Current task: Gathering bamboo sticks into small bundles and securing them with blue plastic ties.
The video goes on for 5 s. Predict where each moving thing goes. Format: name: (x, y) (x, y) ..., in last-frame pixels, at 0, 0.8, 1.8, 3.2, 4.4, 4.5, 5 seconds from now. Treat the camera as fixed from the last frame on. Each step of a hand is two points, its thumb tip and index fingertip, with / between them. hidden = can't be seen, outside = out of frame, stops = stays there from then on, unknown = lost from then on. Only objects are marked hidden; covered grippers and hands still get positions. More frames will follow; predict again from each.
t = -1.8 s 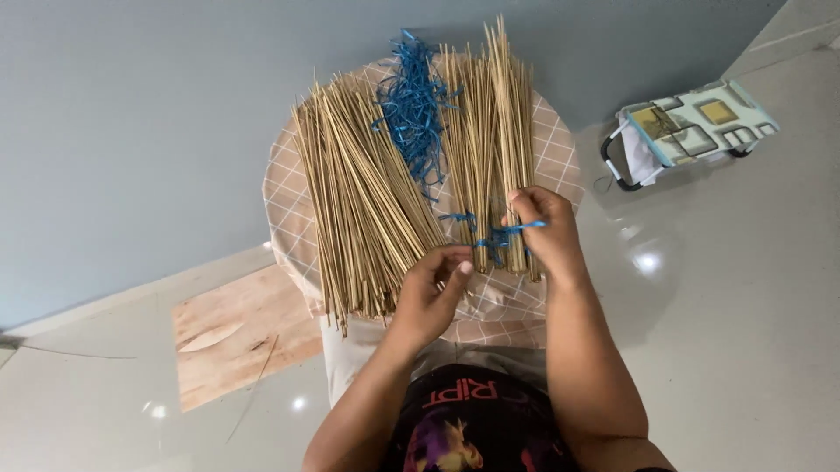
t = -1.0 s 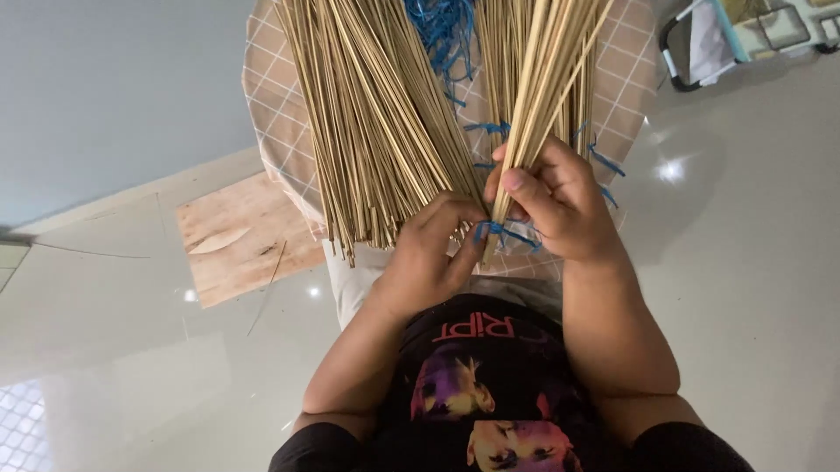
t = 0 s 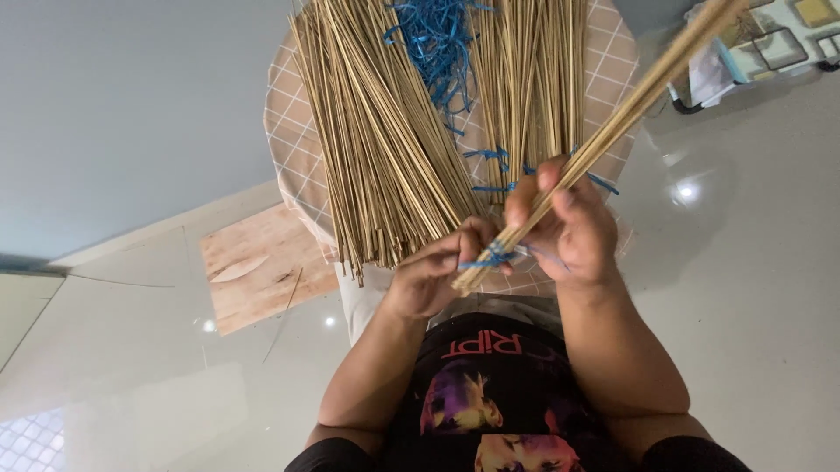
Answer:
bundle of bamboo sticks: (604, 138) (408, 94) hidden hidden hidden hidden hidden
blue plastic tie: (490, 258) (296, 356) hidden hidden hidden hidden hidden
bundle of bamboo sticks: hidden hidden (542, 65) (552, 135) (581, 153) (588, 147) (633, 144)
left hand: (451, 261)/(463, 274) (228, 302)/(264, 306) (446, 10)/outside (455, 255)/(452, 249) (447, 244)/(456, 243) (455, 244)/(466, 240) (420, 234)/(439, 259)
right hand: (564, 196)/(546, 189) (435, 152)/(450, 156) (510, 145)/(540, 125) (497, 188)/(506, 164) (506, 212)/(511, 191) (512, 209)/(522, 188) (560, 181)/(577, 159)

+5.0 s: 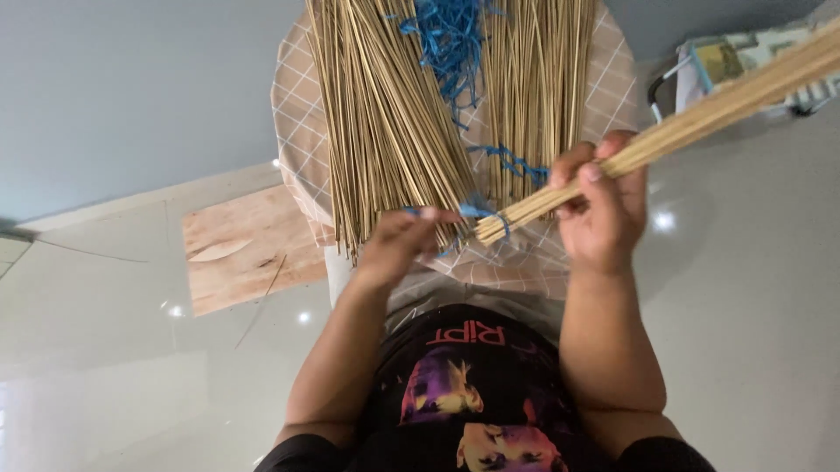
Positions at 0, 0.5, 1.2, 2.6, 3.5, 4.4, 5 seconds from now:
bundle of bamboo sticks: (663, 136) (443, 71) hidden hidden hidden hidden hidden
blue plastic tie: (472, 212) (309, 282) (431, 79) hidden hidden hidden hidden
bundle of bamboo sticks: hidden hidden hidden (590, 112) (566, 75) (565, 133) (614, 137)
blue plastic tie: (606, 185) (606, 185) (606, 185) (569, 185) (540, 212) (512, 224) (503, 231)
left hand: (435, 207)/(449, 236) (279, 202)/(311, 211) (417, 113)/(418, 71) (509, 250)/(529, 245) (518, 244)/(513, 197) (501, 231)/(506, 218) (486, 234)/(488, 228)
right hand: (587, 165)/(605, 147) (456, 129)/(471, 146) (534, 133)/(529, 117) (556, 199)/(578, 171) (541, 186)/(551, 139) (518, 183)/(555, 119) (541, 193)/(560, 141)

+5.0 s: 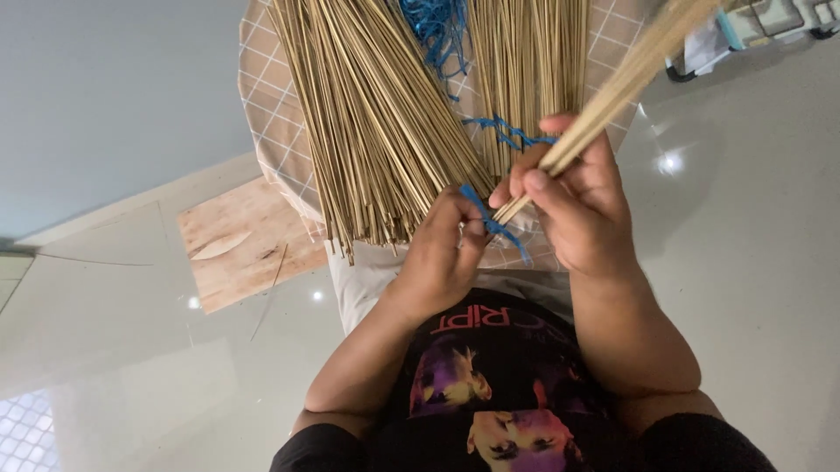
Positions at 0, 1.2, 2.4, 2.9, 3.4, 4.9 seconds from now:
bundle of bamboo sticks: (604, 108) (392, 58) hidden hidden hidden hidden
blue plastic tie: (493, 226) (287, 222) outside hidden hidden hidden
bundle of bamboo sticks: hidden hidden hidden (567, 39) outside (608, 101)
blue plastic tie: hidden hidden (543, 144) (555, 150) (533, 131) (506, 196)
left hand: (478, 228)/(479, 222) (288, 222)/(290, 216) outside outside (524, 161)/(519, 130) (466, 184)/(472, 189)
right hand: (530, 180)/(543, 119) (431, 121)/(438, 93) (538, 146)/(552, 127) (569, 139)/(575, 120) (543, 136)/(564, 101) (555, 162)/(546, 137)

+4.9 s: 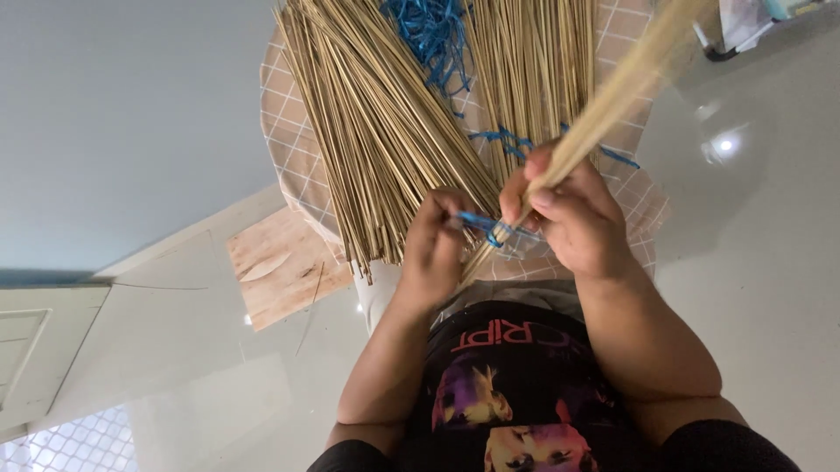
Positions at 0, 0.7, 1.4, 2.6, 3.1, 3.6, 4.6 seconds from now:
bundle of bamboo sticks: (584, 134) (621, 253) (368, 86) hidden hidden hidden hidden
blue plastic tie: (493, 229) (501, 274) (348, 317) (374, 145) hidden hidden hidden
bundle of bamboo sticks: hidden hidden hidden (568, 42) (568, 42) (573, 52) (529, 101)
blue plastic tie: (606, 151) (606, 151) (606, 151) (606, 151) (606, 151) (588, 158) (477, 236)
left hand: (455, 218)/(462, 222) (501, 257)/(500, 260) (327, 300)/(332, 294) (349, 144)/(352, 141) (405, 23)/(403, 27) (467, 105)/(474, 100) (478, 245)/(489, 225)
right hand: (537, 196)/(526, 172) (608, 270)/(610, 252) (409, 150)/(414, 165) (478, 205)/(466, 174) (555, 171)/(577, 144) (588, 169)/(588, 141) (500, 176)/(492, 147)

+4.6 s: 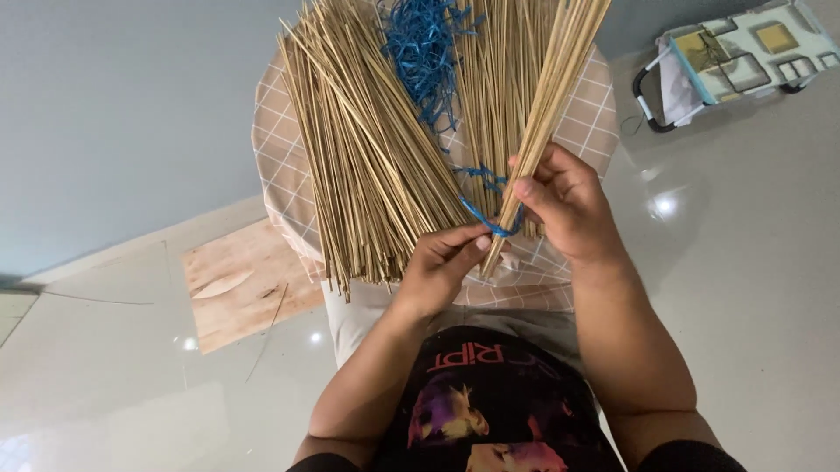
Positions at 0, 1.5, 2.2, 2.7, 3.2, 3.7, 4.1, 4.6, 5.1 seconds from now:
bundle of bamboo sticks: (546, 118) (464, 103) (385, 129) (386, 131) hidden hidden hidden hidden hidden
blue plastic tie: (497, 228) (281, 233) (261, 230) (320, 213) (325, 189) (335, 169) hidden hidden hidden
bundle of bamboo sticks: hidden hidden hidden hidden hidden hidden (558, 79) (558, 98) (598, 87)
blue plastic tie: hidden hidden (562, 179) (562, 179) (562, 179) (562, 179) (562, 179) (552, 190) (587, 184)
left hand: (486, 246)/(497, 229) (303, 247)/(305, 241) (287, 245)/(288, 240) (302, 208)/(303, 195) (350, 133)/(340, 136) (310, 121)/(304, 120) outside outside (478, 40)/(478, 12)
right hand: (513, 183)/(505, 158) (461, 167)/(447, 163) (396, 188)/(393, 130) (392, 189)/(390, 165) (395, 180)/(428, 146) (442, 175)/(453, 138) (548, 162)/(562, 135) (561, 187)/(573, 148) (601, 179)/(616, 140)

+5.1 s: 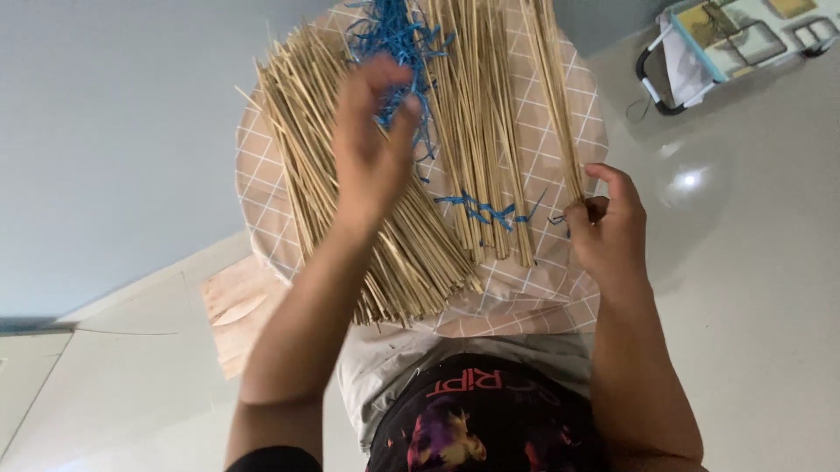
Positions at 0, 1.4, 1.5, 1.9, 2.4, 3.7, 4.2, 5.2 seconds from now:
bundle of bamboo sticks: (562, 118) (530, 199) (528, 198) (522, 203) (608, 245) (361, 186) (344, 185) hidden
blue plastic tie: (560, 218) (463, 304) (464, 305) (466, 312) (462, 312) (288, 397) (257, 283) (300, 225)
left hand: (413, 103)/(408, 77) (451, 307)/(454, 304) (448, 310)/(454, 307) (457, 306)/(453, 307) (447, 289)/(453, 286) (250, 363)/(256, 350) (252, 285)/(256, 279) (278, 161)/(257, 161)
right hand: (575, 212)/(586, 171) (479, 258)/(480, 233) (481, 260)/(481, 233) (477, 269)/(473, 243) (533, 293)/(529, 301) (352, 206)/(367, 209) (355, 226)/(352, 169) (405, 225)/(395, 196)

